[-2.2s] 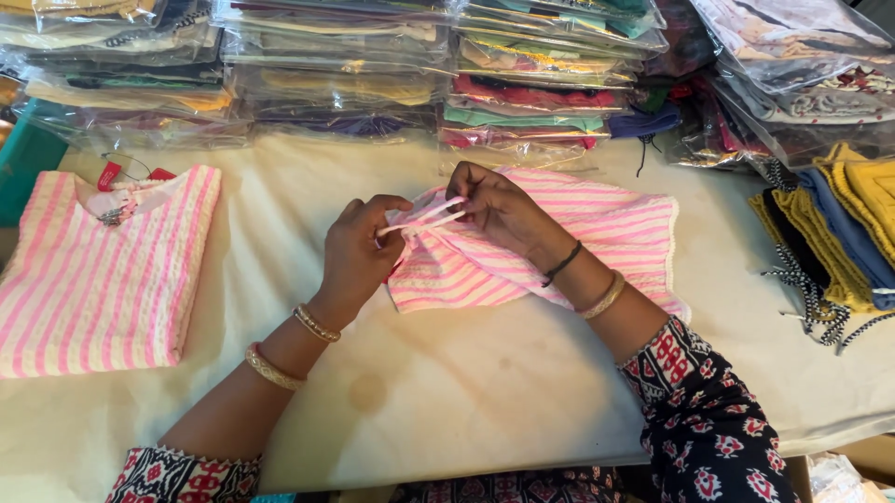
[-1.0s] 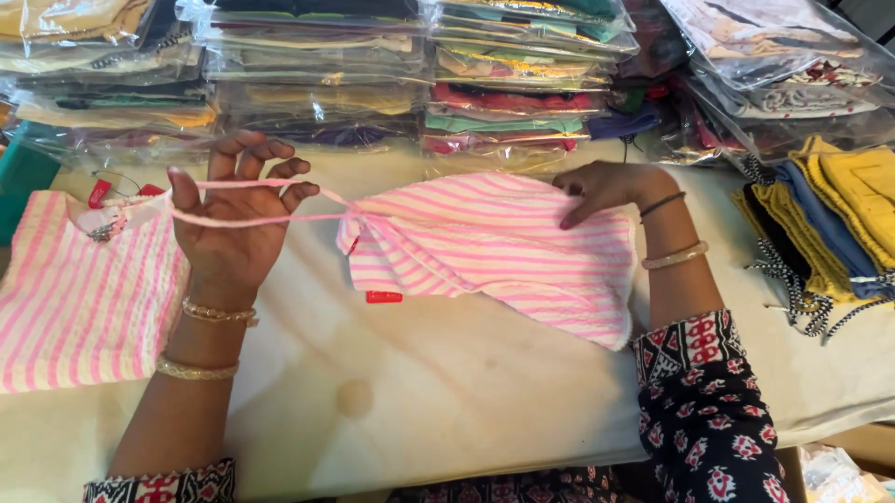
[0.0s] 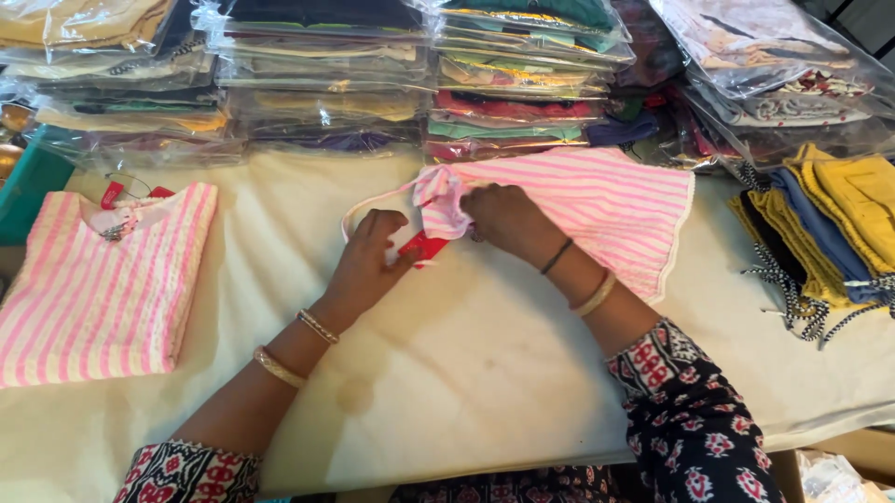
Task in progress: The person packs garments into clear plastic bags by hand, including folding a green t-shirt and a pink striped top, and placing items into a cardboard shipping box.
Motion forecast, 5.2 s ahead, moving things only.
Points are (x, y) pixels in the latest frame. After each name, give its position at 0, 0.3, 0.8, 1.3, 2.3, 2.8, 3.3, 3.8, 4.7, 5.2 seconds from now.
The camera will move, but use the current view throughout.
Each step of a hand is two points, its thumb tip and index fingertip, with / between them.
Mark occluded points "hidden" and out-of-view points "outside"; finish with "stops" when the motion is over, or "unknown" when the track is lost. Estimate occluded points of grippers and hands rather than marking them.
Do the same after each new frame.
pink striped lace-up top: (573, 212) (513, 227) (513, 268) (528, 226) (509, 268) (506, 274) (519, 242) stops
left hand: (417, 258)/(407, 223) (349, 204)/(369, 211) (408, 251)/(395, 227) (408, 263)/(407, 246) (378, 237)/(364, 218) (367, 243)/(379, 212) (388, 248)/(393, 230) (397, 248)/(402, 229) (405, 257)/(397, 220) (407, 258)/(393, 213)
right hand: (477, 229)/(476, 213) (471, 332)/(469, 303) (500, 234)/(501, 214) (428, 242)/(424, 228) (455, 260)/(459, 250) (445, 274)/(449, 249) (412, 259)/(400, 243) (419, 254)/(409, 240) (419, 244)/(417, 229) (418, 258)/(417, 244)

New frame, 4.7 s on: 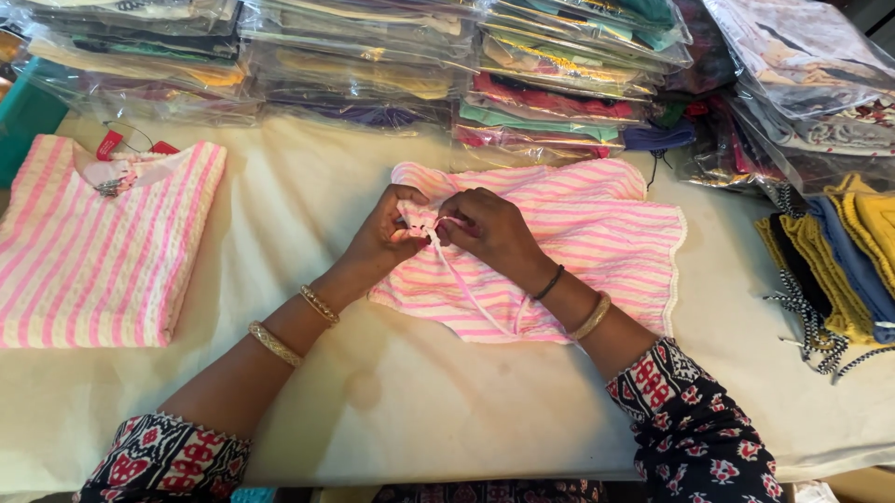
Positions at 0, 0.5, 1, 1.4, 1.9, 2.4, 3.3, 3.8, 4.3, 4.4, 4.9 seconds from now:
left hand: (428, 242)/(424, 203) (429, 244)/(420, 195) (432, 254)/(424, 197) (434, 253)/(428, 200) (390, 206)/(387, 194) (402, 241)/(416, 209) (413, 244)/(431, 202) (417, 241)/(427, 192) (430, 248)/(432, 200) (424, 243)/(424, 194) (412, 230)/(407, 192)
right hand: (445, 231)/(445, 215) (442, 245)/(444, 231) (439, 246)/(442, 238) (452, 219)/(449, 225) (457, 259)/(466, 250) (421, 247)/(415, 223) (430, 242)/(433, 231) (433, 233)/(436, 221) (444, 230)/(436, 227) (450, 229)/(444, 221) (421, 250)/(429, 223)

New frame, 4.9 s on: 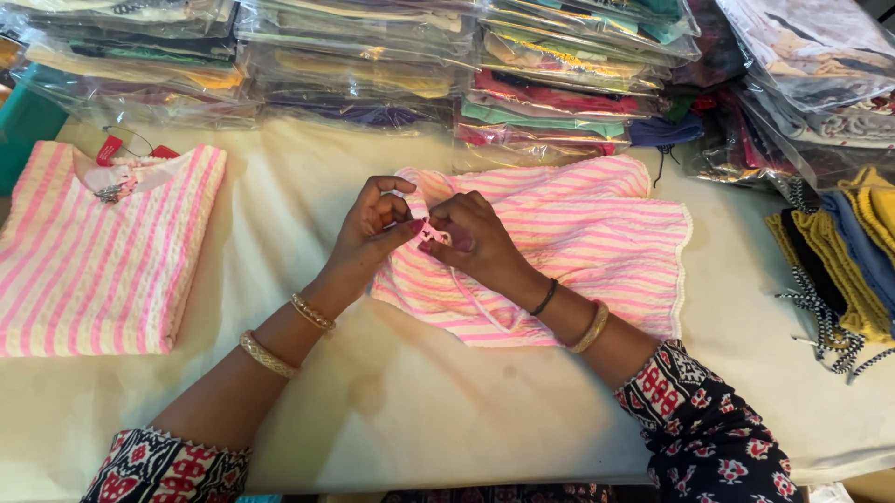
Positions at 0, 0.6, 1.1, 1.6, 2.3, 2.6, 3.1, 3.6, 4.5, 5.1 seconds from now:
pink striped lace-up top: (540, 245) (545, 244) (542, 245) (548, 244) (552, 245) (551, 246) (551, 243) (555, 241) (574, 234) (564, 238)
left hand: (417, 229)/(411, 191) (399, 212)/(386, 182) (418, 231)/(410, 191) (421, 228)/(411, 190) (413, 220)/(400, 186) (424, 241)/(418, 197) (416, 234)/(410, 195) (418, 225)/(404, 196) (415, 231)/(429, 194) (428, 237)/(427, 174)
right hand: (426, 249)/(434, 222) (449, 221)/(443, 208) (428, 249)/(422, 226) (440, 239)/(433, 221) (441, 247)/(441, 235) (442, 250)/(449, 235) (442, 249)/(445, 237) (443, 247)/(446, 234) (465, 229)/(473, 198) (460, 257)/(458, 242)

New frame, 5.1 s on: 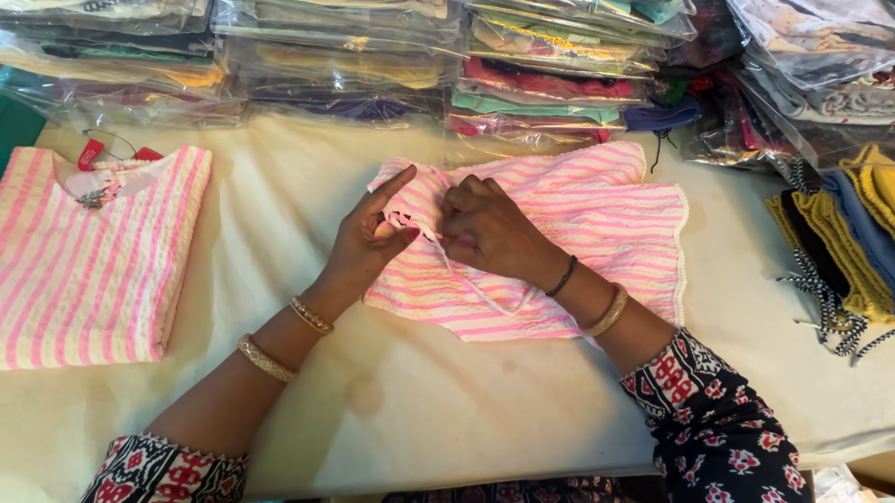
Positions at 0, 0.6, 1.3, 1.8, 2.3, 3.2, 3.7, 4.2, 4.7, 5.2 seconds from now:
pink striped lace-up top: (552, 231) (546, 235) (546, 234) (547, 234) (550, 237) (544, 237) (545, 238) (544, 235) (527, 262) (533, 251)
left hand: (416, 234)/(413, 171) (416, 240)/(418, 175) (417, 238)/(409, 170) (420, 243)/(417, 170) (415, 238)/(403, 164) (416, 248)/(410, 172) (423, 252)/(414, 174) (422, 246)/(414, 171) (407, 243)/(406, 181) (408, 242)/(417, 185)
right hand: (449, 253)/(447, 239) (445, 220)/(447, 218) (432, 238)/(440, 230) (439, 217)/(437, 216) (444, 232)/(455, 212) (433, 244)/(426, 229) (435, 251)/(433, 235) (436, 237)/(431, 223) (467, 223)/(466, 199) (486, 203)/(506, 190)

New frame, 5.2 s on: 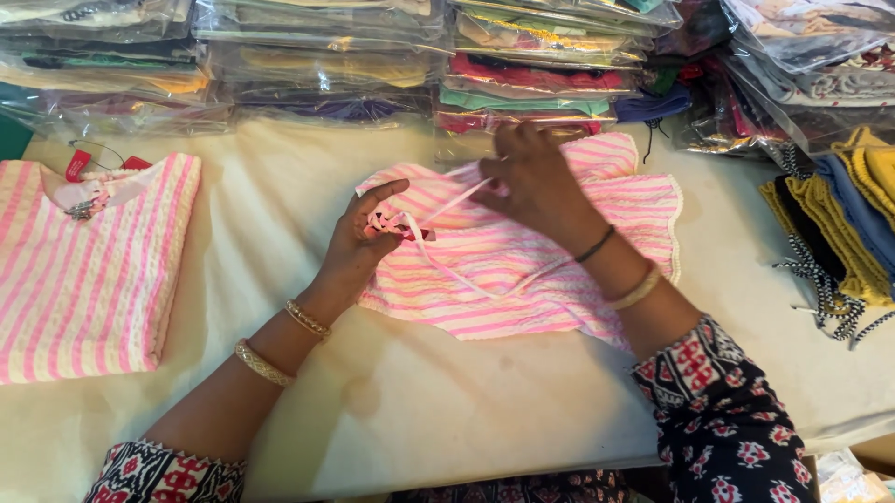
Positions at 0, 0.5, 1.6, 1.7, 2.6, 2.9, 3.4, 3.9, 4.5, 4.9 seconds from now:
pink striped lace-up top: (524, 247) (522, 246) (522, 244) (521, 241) (562, 218) (552, 230) (561, 223) (562, 219) (561, 213) (566, 219)
left hand: (399, 243)/(405, 185) (396, 244)/(393, 178) (396, 242)/(378, 155) (396, 247)/(388, 160) (413, 252)/(415, 191) (404, 248)/(411, 188) (402, 248)/(408, 182) stops
right hand: (476, 201)/(496, 187) (586, 170)/(603, 142) (544, 203)/(570, 189) (581, 192)/(610, 159) (445, 230)/(440, 208) (435, 232)/(439, 223) (440, 230)/(459, 218) (452, 227)/(452, 216) (458, 224)/(457, 215) (470, 267)/(480, 253)

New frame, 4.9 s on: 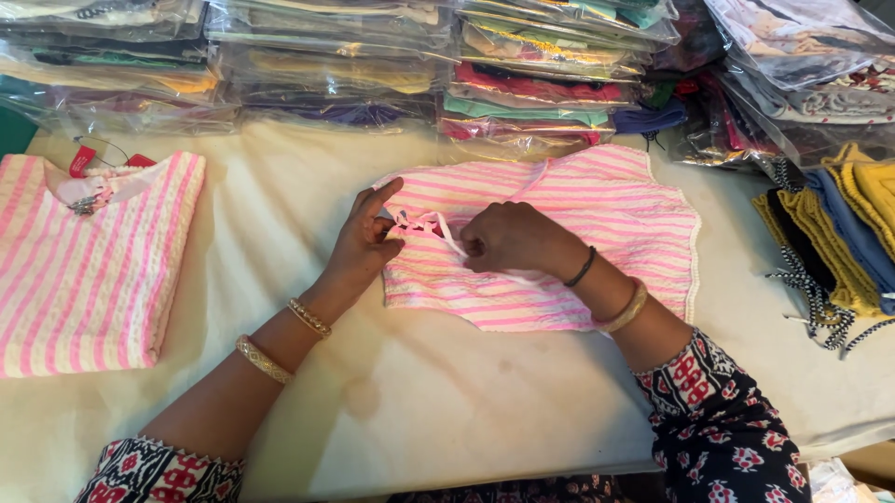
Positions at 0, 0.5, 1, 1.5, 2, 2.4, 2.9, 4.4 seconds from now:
pink striped lace-up top: (566, 224) (545, 269) (545, 243) (544, 241) stops
left hand: (401, 249)/(405, 182) (403, 248)/(405, 182) (409, 234)/(413, 191) (411, 249)/(428, 198) (419, 238)/(423, 193) (411, 235)/(411, 185) (393, 230)/(388, 186) (379, 243)/(374, 191)
right hand: (472, 269)/(481, 255) (507, 274)/(513, 261) (428, 223)/(423, 219) (429, 225)/(436, 222) (433, 227)/(434, 226) (426, 233)/(432, 229) (419, 246)/(425, 226) (418, 236)/(402, 219)

